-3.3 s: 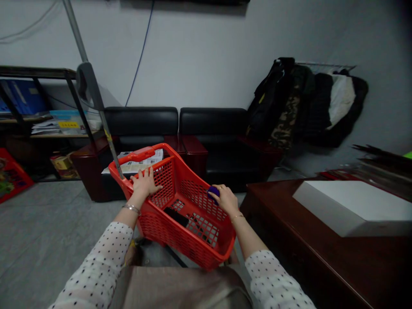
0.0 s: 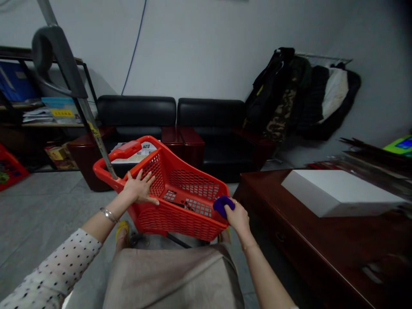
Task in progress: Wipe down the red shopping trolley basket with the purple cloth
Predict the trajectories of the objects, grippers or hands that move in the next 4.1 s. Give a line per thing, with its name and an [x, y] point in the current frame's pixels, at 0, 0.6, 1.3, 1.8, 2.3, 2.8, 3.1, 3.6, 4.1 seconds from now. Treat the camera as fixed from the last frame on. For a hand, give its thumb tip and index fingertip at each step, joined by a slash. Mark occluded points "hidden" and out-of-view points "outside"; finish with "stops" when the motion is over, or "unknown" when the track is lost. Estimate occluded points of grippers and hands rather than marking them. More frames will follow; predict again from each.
red shopping trolley: [167, 192] [164, 191] [163, 188] [164, 188] [165, 188] [174, 189] [175, 190] [178, 189] [181, 186]
purple cloth: [223, 205] [197, 200] [186, 197] [188, 198] [190, 196] [160, 188] [170, 191] [165, 187] [161, 181]
right hand: [227, 204]/[226, 196] [199, 202]/[198, 195] [187, 190]/[187, 189] [185, 194]/[184, 190] [188, 192]/[188, 187] [160, 188]/[163, 178] [168, 192]/[168, 184] [168, 185]/[167, 179] [164, 180]/[162, 175]

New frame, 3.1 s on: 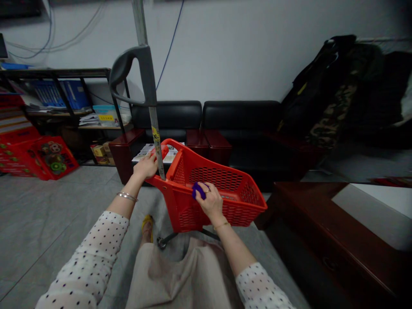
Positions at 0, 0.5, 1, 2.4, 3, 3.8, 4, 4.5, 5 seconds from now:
red shopping trolley: [203, 190] [206, 189] [209, 187] [210, 185] [209, 184] [211, 179] [207, 179] [208, 180] [213, 188]
purple cloth: [198, 191] [193, 186] [190, 180] [182, 176] [214, 182] [201, 177] [192, 176] [186, 177] [190, 184]
right hand: [196, 191]/[196, 183] [197, 184]/[195, 178] [193, 179]/[191, 175] [182, 174]/[181, 168] [216, 181]/[215, 178] [206, 173]/[203, 171] [197, 173]/[195, 170] [189, 172]/[187, 169] [192, 183]/[191, 176]

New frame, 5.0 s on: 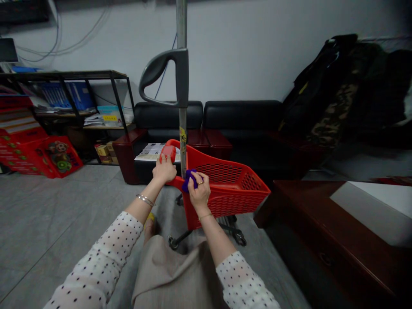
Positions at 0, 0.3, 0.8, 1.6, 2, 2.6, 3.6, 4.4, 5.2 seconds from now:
red shopping trolley: [211, 184] [217, 187] [208, 185] [199, 181] [198, 181] [204, 182] [197, 177] [198, 176] [209, 184]
purple cloth: [189, 179] [203, 186] [230, 176] [216, 189] [218, 188] [222, 177] [218, 165] [217, 165] [253, 172]
left hand: [175, 165]/[169, 155] [183, 175]/[176, 163] [181, 165]/[181, 156] [189, 167]/[188, 163] [192, 168]/[193, 164] [193, 165]/[188, 170] [184, 163]/[184, 162] [178, 162]/[179, 158] [220, 178]/[220, 171]
right hand: [191, 179]/[190, 172] [209, 185]/[208, 178] [245, 170]/[239, 167] [207, 199]/[207, 187] [213, 195]/[210, 185] [215, 176]/[214, 172] [213, 161]/[212, 159] [210, 161]/[210, 159] [253, 172]/[248, 170]

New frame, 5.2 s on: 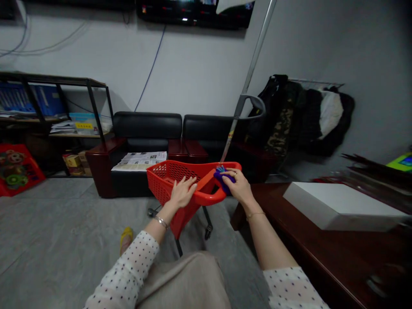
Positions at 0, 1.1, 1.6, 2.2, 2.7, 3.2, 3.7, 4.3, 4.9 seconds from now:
red shopping trolley: [187, 191] [195, 192] [192, 192] [191, 191] [192, 204] [188, 207] [188, 208] [175, 196] [177, 186]
purple cloth: [223, 178] [245, 175] [212, 185] [204, 192] [214, 195] [210, 178] [208, 184] [194, 196] [182, 188]
left hand: [196, 184]/[196, 178] [188, 196]/[186, 190] [182, 211]/[181, 204] [189, 215]/[183, 207] [180, 196]/[175, 178] [166, 197]/[163, 180] [163, 200]/[163, 183] [183, 205]/[173, 193] [175, 206]/[172, 201]
right hand: [222, 178]/[219, 176] [233, 178]/[234, 175] [212, 185]/[211, 183] [202, 194]/[201, 190] [213, 197]/[210, 193] [209, 183]/[208, 178] [210, 187]/[208, 183] [197, 193]/[195, 189] [179, 186]/[183, 187]

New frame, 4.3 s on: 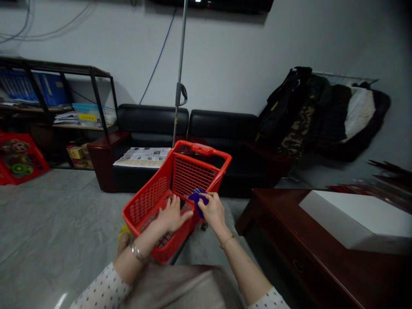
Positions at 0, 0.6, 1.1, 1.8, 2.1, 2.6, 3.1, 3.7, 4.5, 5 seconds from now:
red shopping trolley: [177, 199] [180, 187] [194, 188] [198, 192] [198, 191] stops
purple cloth: [198, 201] [185, 190] [188, 188] [212, 185] [192, 191] [186, 192] [195, 189] [190, 191] [221, 181] [215, 184]
left hand: [186, 210]/[175, 195] [177, 210]/[173, 204] [169, 189]/[163, 199] [170, 191]/[164, 200] [170, 191]/[164, 200] [171, 191]/[166, 200] [171, 191]/[170, 191] [172, 191]/[167, 184] stops
right hand: [202, 198]/[200, 193] [182, 188]/[186, 189] [189, 187]/[192, 186] [212, 184]/[213, 177] [190, 188]/[194, 189] [186, 189]/[190, 190] [196, 186]/[199, 186] [191, 188]/[194, 188] [219, 181]/[221, 179] [212, 183]/[214, 182]

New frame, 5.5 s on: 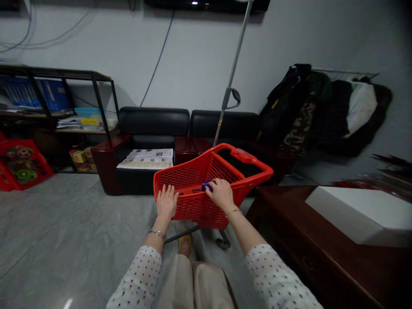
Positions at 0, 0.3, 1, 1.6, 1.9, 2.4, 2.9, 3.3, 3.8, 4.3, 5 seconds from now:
purple cloth: [207, 186] [217, 185] [203, 188] [201, 189] [218, 183] [201, 188] [200, 189] [230, 179] [189, 187] [193, 187] [194, 186]
right hand: [209, 186]/[210, 185] [216, 183]/[218, 182] [204, 187]/[206, 185] [202, 187]/[205, 186] [219, 182]/[220, 181] [203, 187]/[205, 186] [199, 187]/[201, 186] [231, 178]/[233, 177] [190, 187]/[192, 185] [193, 185]/[196, 183] [193, 185]/[196, 184]

